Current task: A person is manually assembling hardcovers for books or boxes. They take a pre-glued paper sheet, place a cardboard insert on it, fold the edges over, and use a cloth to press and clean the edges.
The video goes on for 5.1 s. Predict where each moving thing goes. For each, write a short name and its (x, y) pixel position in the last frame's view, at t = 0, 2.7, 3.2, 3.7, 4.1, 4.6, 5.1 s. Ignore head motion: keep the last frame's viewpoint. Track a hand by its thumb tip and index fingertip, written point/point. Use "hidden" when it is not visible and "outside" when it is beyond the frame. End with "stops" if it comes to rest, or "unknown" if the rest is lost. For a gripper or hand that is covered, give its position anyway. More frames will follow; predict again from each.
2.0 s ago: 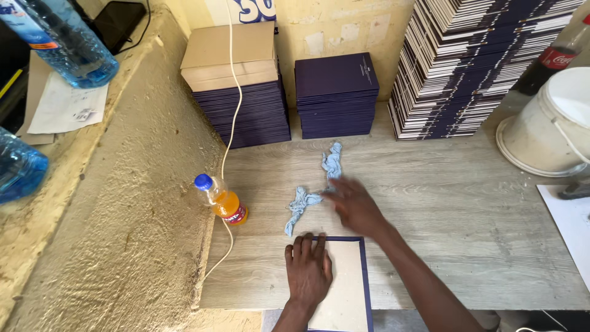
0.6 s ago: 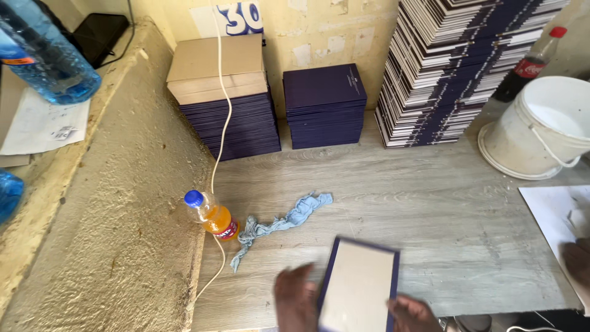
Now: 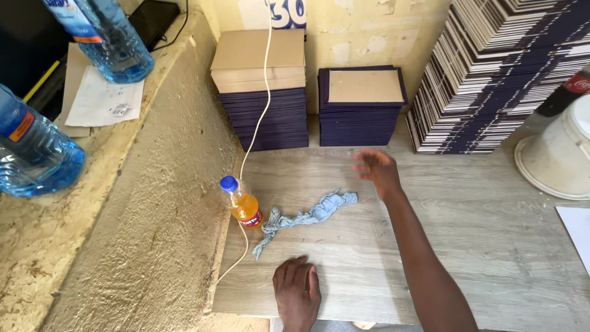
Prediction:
navy-edged cardboard cover: (364, 87) (384, 243) (368, 246) (393, 287) (383, 303) stops
left hand: (315, 274)/(313, 271) (328, 280)/(307, 262) (330, 259)/(337, 264) (349, 283)/(344, 300) (335, 264)/(343, 275) (357, 273)/(340, 283) (349, 278)/(348, 284)
right hand: (366, 159)/(361, 154) (437, 272)/(432, 269) (417, 279)/(413, 291) (441, 276)/(438, 283) (427, 284)/(421, 273) (428, 284)/(437, 306) (430, 287)/(428, 292)

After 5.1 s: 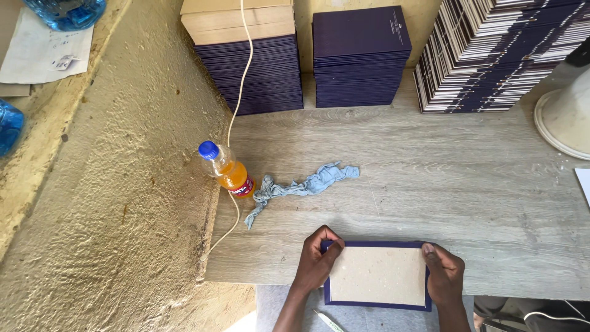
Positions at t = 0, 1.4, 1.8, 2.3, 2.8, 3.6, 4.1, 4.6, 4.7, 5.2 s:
navy-edged cardboard cover: (377, 275) (395, 238) (378, 221) (384, 223) (360, 242) (372, 274) (369, 280) (369, 240) (370, 240) (372, 212)
left hand: (342, 246)/(341, 252) (339, 242)/(341, 255) (324, 235)/(329, 252) (328, 239)/(341, 250) (317, 236)/(309, 255) (328, 240)/(341, 242) (330, 241)/(343, 241) (331, 239)/(322, 255) (328, 238)/(328, 250) (325, 236)/(343, 255)
right hand: (427, 253)/(425, 259) (451, 248)/(438, 248) (422, 253)/(409, 272) (431, 251)/(425, 269) (416, 261)/(415, 278) (427, 257)/(433, 275) (427, 257)/(412, 266) (430, 255)/(431, 270) (426, 255)/(437, 275) (416, 251)/(404, 266)

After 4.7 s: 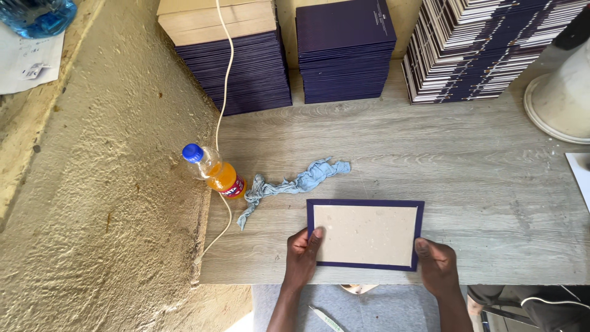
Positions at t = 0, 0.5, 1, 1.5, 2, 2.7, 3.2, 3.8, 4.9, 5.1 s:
navy-edged cardboard cover: (364, 234) (366, 206) (380, 204) (376, 204) (382, 214) (385, 215) (379, 214) (364, 235) (372, 272) (366, 287)
left hand: (322, 235)/(322, 246) (318, 232)/(337, 251) (327, 238)/(337, 243) (328, 239)/(338, 236) (330, 237)/(340, 234) (330, 239)/(336, 253) (320, 238)/(341, 244) (321, 236)/(331, 239) (323, 237)/(326, 252) (328, 238)/(334, 246)
right hand: (421, 246)/(432, 266) (411, 243)/(400, 258) (428, 242)/(431, 260) (430, 243)/(431, 263) (425, 242)/(417, 256) (434, 244)/(422, 258) (426, 244)/(428, 260) (418, 250)/(420, 266) (429, 248)/(425, 266) (420, 257)/(401, 256)

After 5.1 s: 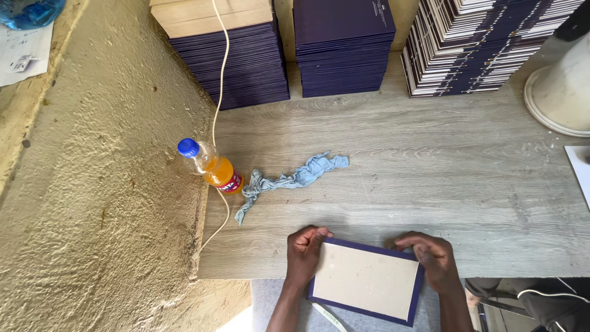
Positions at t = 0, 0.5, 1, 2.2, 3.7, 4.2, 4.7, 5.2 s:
light blue cloth rag: (287, 181) (287, 181) (287, 181) (287, 181) (287, 181) (287, 181) (287, 181) (322, 185)
navy-edged cardboard cover: (365, 281) (370, 214) outside (343, 17) stops
cardboard cover with white paper flaps: hidden hidden hidden (499, 221) (352, 227) stops
left hand: (327, 233)/(333, 241) (308, 222)/(309, 240) (331, 225)/(339, 224) (491, 314)/(490, 268) (320, 211)/(313, 199) (341, 218)/(339, 197) (343, 221)/(341, 198) (340, 221)/(338, 204)
right hand: (419, 251)/(400, 251) (393, 251)/(388, 256) (364, 35)/(351, 50) (538, 282)/(537, 291) (364, 208)/(374, 195) (351, 214)/(345, 208) (349, 221)/(349, 210) (374, 200)/(378, 206)

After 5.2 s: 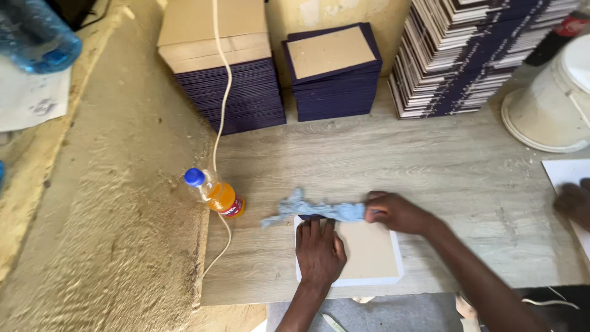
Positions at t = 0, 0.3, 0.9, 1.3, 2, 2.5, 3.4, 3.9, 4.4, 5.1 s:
light blue cloth rag: (315, 209) (303, 201) (274, 202) (333, 165) (366, 144) (366, 144) (366, 144) (366, 144) (366, 144) (367, 175)
cardboard cover with white paper flaps: (350, 249) (350, 250) (346, 252) (344, 248) (359, 292) (349, 249) stops
left hand: (335, 242)/(331, 225) (336, 240)/(325, 221) (336, 242)/(334, 238) (383, 322)/(381, 313) (329, 282)/(325, 281) (314, 224)/(309, 224) (327, 247)/(331, 234) (334, 243)/(332, 224) stops
right hand: (365, 219)/(370, 225) (344, 232)/(342, 238) (300, 224)/(299, 229) (363, 194)/(367, 192) (367, 261)/(375, 259) (374, 226)/(376, 219) (336, 237)/(337, 231) (339, 247)/(338, 239) (346, 216)/(360, 220) (363, 224)/(358, 219)

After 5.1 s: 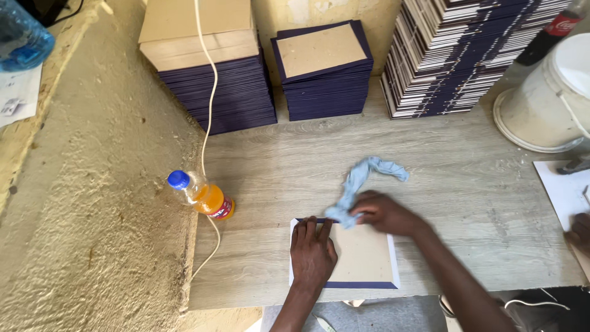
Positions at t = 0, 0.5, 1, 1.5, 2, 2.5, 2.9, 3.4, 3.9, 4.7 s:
light blue cloth rag: (360, 175) (356, 181) (303, 172) stops
cardboard cover with white paper flaps: (344, 253) (343, 254) (341, 256) (338, 278) (339, 279) (330, 277) (345, 276) (346, 272) (344, 286) (332, 276)
left hand: (325, 245)/(329, 225) (326, 247)/(326, 232) (326, 324)/(338, 319) (303, 264)/(305, 270) (301, 252)/(301, 246) (296, 243)/(298, 238) (307, 248)/(308, 240) (307, 247)/(308, 254) (313, 250)/(315, 256) (308, 253)/(304, 228)
right hand: (356, 225)/(351, 220) (359, 220)/(357, 224) (329, 221)/(337, 216) (357, 237)/(353, 223) (360, 237)/(361, 231) (364, 237)/(358, 240) (374, 228)/(371, 228) (380, 227)/(377, 230) (376, 244)/(370, 250) (328, 248)/(337, 236)

